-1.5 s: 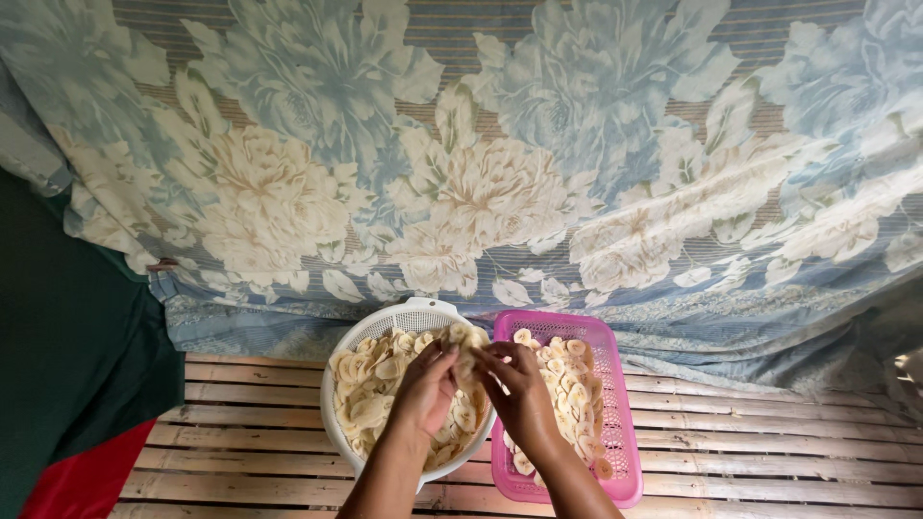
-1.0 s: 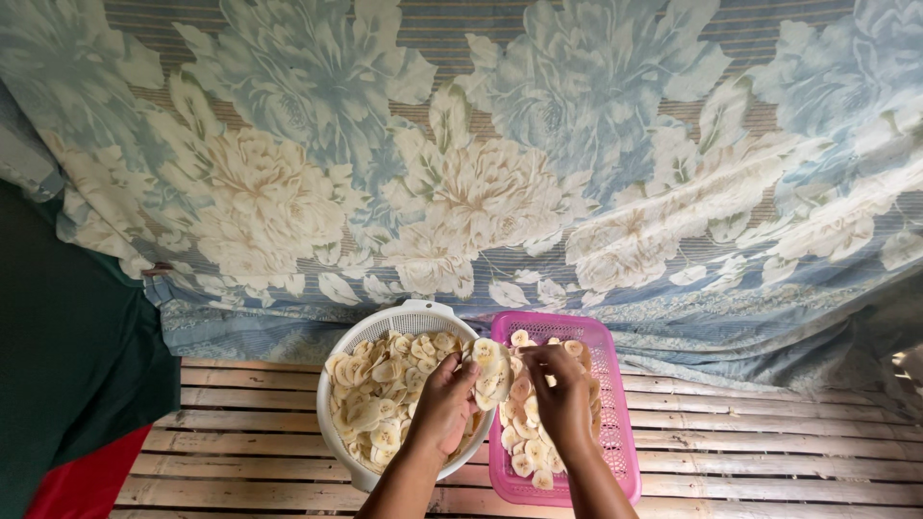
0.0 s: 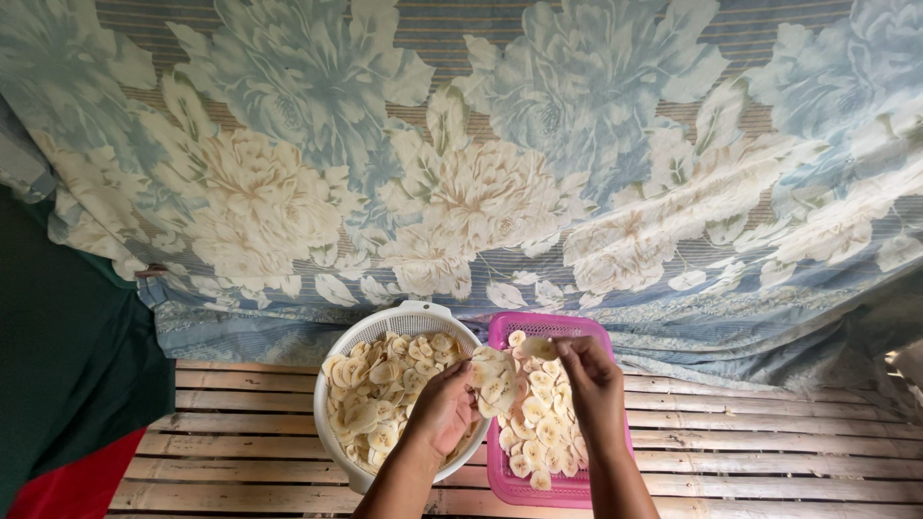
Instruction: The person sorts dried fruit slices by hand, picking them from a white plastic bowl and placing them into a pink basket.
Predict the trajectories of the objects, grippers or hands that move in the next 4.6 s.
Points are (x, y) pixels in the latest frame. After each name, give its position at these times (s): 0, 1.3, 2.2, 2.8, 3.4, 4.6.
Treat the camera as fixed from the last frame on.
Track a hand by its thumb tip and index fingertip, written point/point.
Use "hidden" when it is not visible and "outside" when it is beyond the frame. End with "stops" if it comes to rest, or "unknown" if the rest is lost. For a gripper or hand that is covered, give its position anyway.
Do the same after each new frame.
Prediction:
bunch of banana slices: (493, 381) (488, 359) (486, 368) (487, 367) (488, 359) (490, 370)
left hand: (468, 367)/(486, 359) (484, 372)/(489, 353) (481, 372)/(482, 351) (484, 377)/(482, 349) (491, 371)/(489, 353) (482, 373)/(483, 354)
right hand: (562, 350)/(555, 350) (494, 388)/(492, 367) (538, 357)/(532, 343) (541, 357)/(536, 341) (501, 388)/(507, 370) (531, 373)/(531, 351)

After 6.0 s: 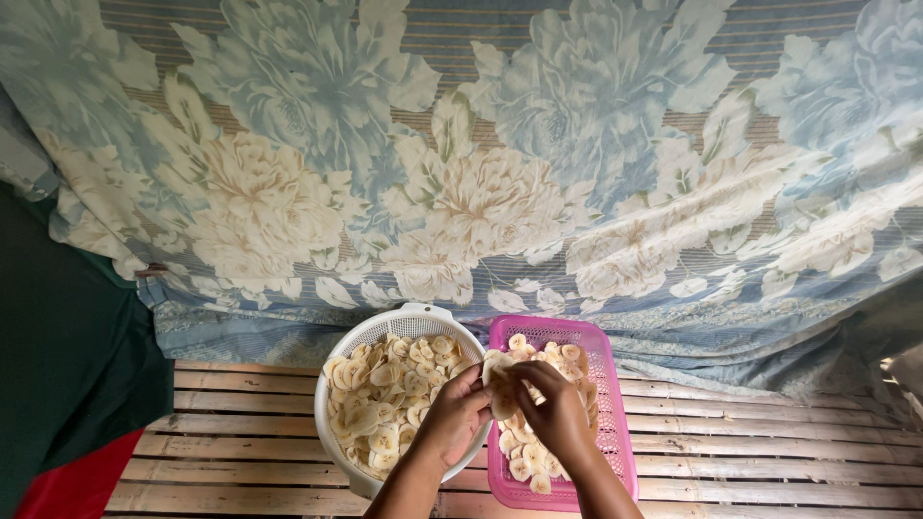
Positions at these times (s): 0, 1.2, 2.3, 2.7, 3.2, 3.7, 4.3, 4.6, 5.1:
bunch of banana slices: (499, 382) (481, 361) (489, 363) (466, 356) (472, 364) (479, 368) (491, 372) (505, 377) (495, 371)
left hand: (493, 386)/(503, 367) (473, 370)/(479, 349) (486, 384)/(480, 354) (462, 373)/(457, 348) (465, 363)/(460, 351) (477, 366)/(474, 354) (495, 373)/(486, 349) stops
right hand: (512, 387)/(509, 369) (494, 409)/(490, 378) (490, 393)/(498, 383) (537, 379)/(534, 360) (536, 371)/(530, 352) (513, 386)/(505, 371) (545, 362)/(537, 360) (532, 378)/(525, 368) (559, 354)/(555, 349)

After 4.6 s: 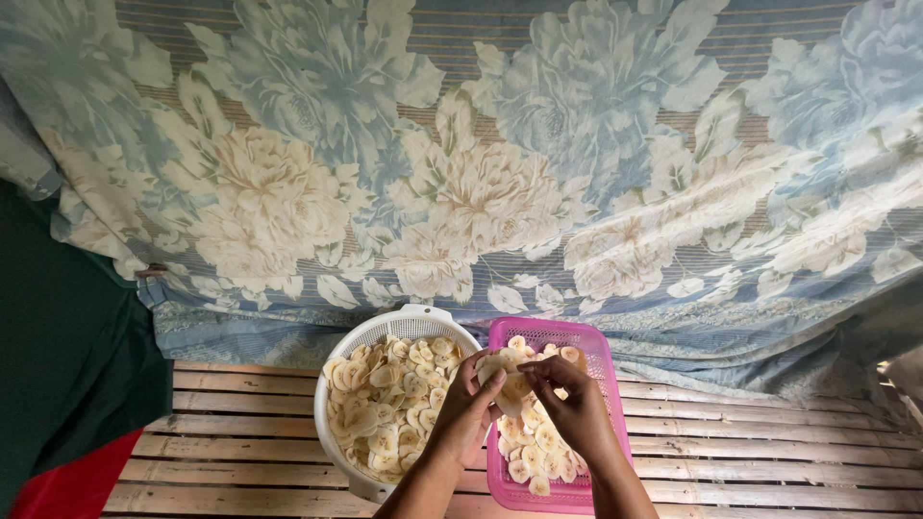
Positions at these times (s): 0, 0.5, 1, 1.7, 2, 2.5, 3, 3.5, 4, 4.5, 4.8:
bunch of banana slices: (503, 378) (494, 372) (495, 371) (501, 373) (487, 365) (498, 375) (498, 383) (482, 359) (491, 367) stops
left hand: (498, 374)/(493, 351) (497, 377)/(488, 348) (478, 370)/(480, 347) (487, 377)/(492, 351) (473, 369)/(481, 347) (486, 376)/(506, 365) (483, 374)/(505, 366) (455, 361)/(477, 353) (475, 373)/(491, 370) (460, 367)/(482, 359) (482, 373)/(485, 362)
right hand: (530, 379)/(524, 369) (557, 355)/(553, 351) (547, 363)/(541, 350) (505, 408)/(514, 395) (551, 377)/(549, 371) (496, 394)/(504, 371) (503, 396)/(507, 372) (549, 374)/(548, 343) (504, 381)/(500, 366) (542, 357)/(543, 346) (507, 387)/(509, 369)

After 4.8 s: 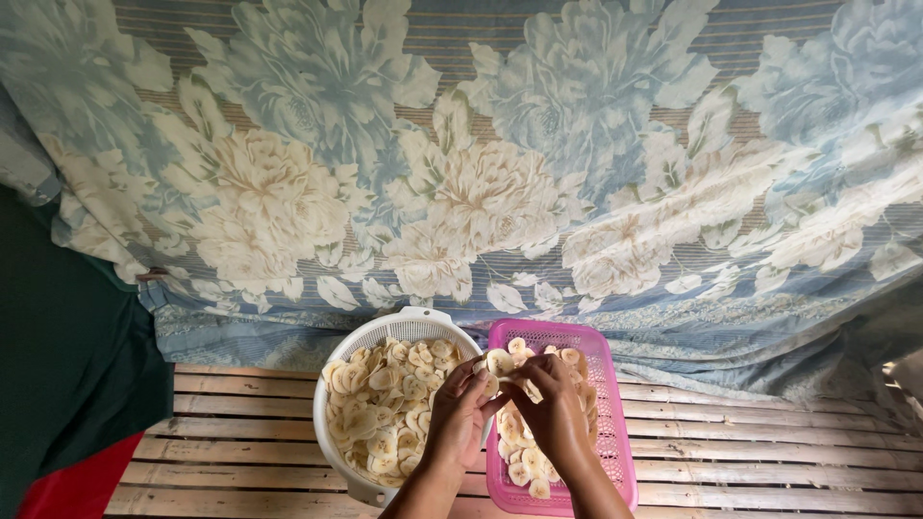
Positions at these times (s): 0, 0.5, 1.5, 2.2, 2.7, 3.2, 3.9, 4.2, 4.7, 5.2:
bunch of banana slices: (496, 369) (495, 370) (496, 377) (515, 387) (509, 384) hidden hidden hidden hidden hidden
small bunch of banana slices: hidden hidden hidden hidden hidden hidden (428, 357) (445, 358) (478, 361) (482, 365)
left hand: (483, 374)/(486, 363) (482, 376)/(488, 361) (484, 375)/(486, 370) (508, 390)/(509, 381) (510, 385)/(511, 364) (386, 386)/(397, 365) (416, 362)/(426, 357) (438, 363)/(446, 348) (475, 372)/(485, 366) (477, 370)/(488, 374)
right hand: (508, 388)/(510, 370) (554, 360)/(562, 339) (568, 363)/(564, 353) (535, 380)/(534, 368) (528, 397)/(526, 382) (572, 372)/(569, 370) (452, 383)/(457, 360) (474, 367)/(470, 361) (507, 375)/(507, 361) (517, 392)/(524, 382)

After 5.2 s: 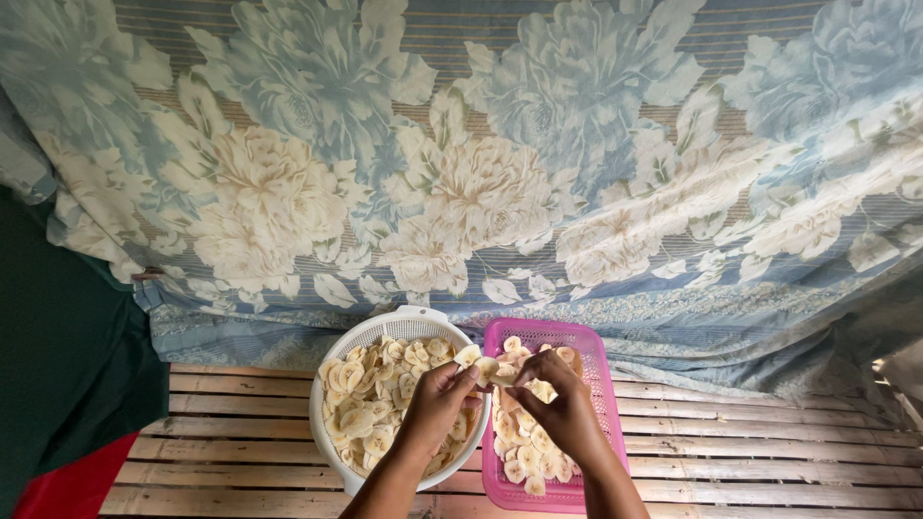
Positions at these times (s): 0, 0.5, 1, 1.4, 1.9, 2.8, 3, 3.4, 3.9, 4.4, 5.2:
small bunch of banana slices: (480, 365) (500, 376) (507, 382) (495, 379) (503, 384) (507, 392) hidden hidden hidden hidden hidden
bunch of banana slices: hidden hidden hidden hidden hidden hidden hidden hidden (407, 361) (465, 370) (477, 378)
left hand: (475, 370)/(486, 374) (496, 384)/(504, 380) (514, 401)/(520, 398) (488, 386)/(493, 376) (487, 399)/(495, 380) (500, 392)/(499, 386) (476, 392)/(485, 372) (366, 368)/(361, 361) (412, 354)/(408, 345) (467, 388)/(462, 362) (472, 407)/(468, 358)
right hand: (515, 392)/(522, 381) (519, 387)/(517, 374) (531, 382)/(528, 370) (532, 380)/(529, 374) (526, 390)/(520, 386) (525, 387)/(521, 376) (526, 385)/(521, 380) (552, 375)/(546, 371) (500, 388)/(495, 383) (475, 395)/(474, 369) (487, 404)/(478, 380)

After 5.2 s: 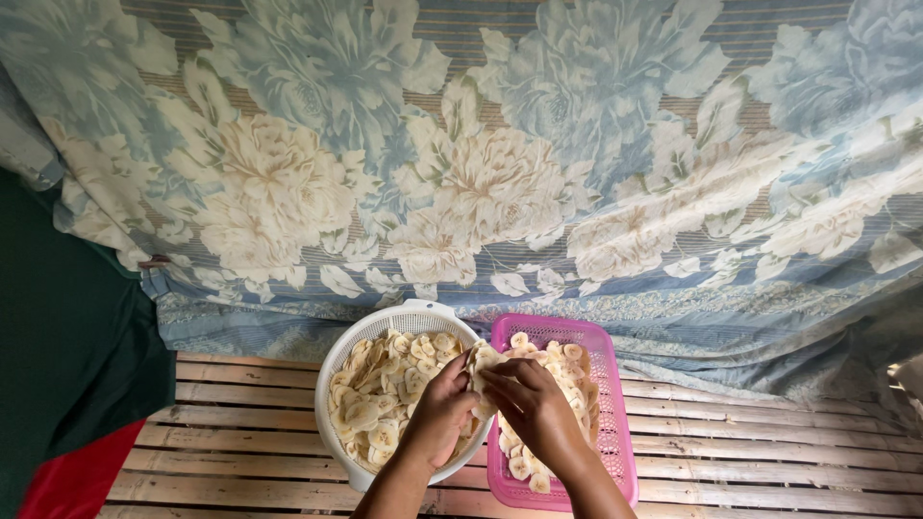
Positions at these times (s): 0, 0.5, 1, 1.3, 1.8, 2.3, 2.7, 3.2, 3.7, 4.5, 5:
left hand: (477, 399)/(474, 350) (483, 407)/(470, 356) (478, 402)/(470, 353) (487, 405)/(479, 351) (484, 384)/(478, 349) (483, 389)/(480, 352) (489, 385)/(483, 351) (494, 392)/(492, 357) (487, 391)/(484, 354) (485, 390)/(481, 350) (488, 387)/(492, 353)
right hand: (492, 396)/(484, 372) (490, 402)/(488, 377) (529, 378)/(524, 355) (510, 380)/(506, 366) (522, 374)/(518, 355) (546, 354)/(545, 343) (516, 384)/(519, 377) (503, 390)/(503, 363) (550, 361)/(544, 343) (545, 363)/(537, 355) (502, 388)/(502, 367)

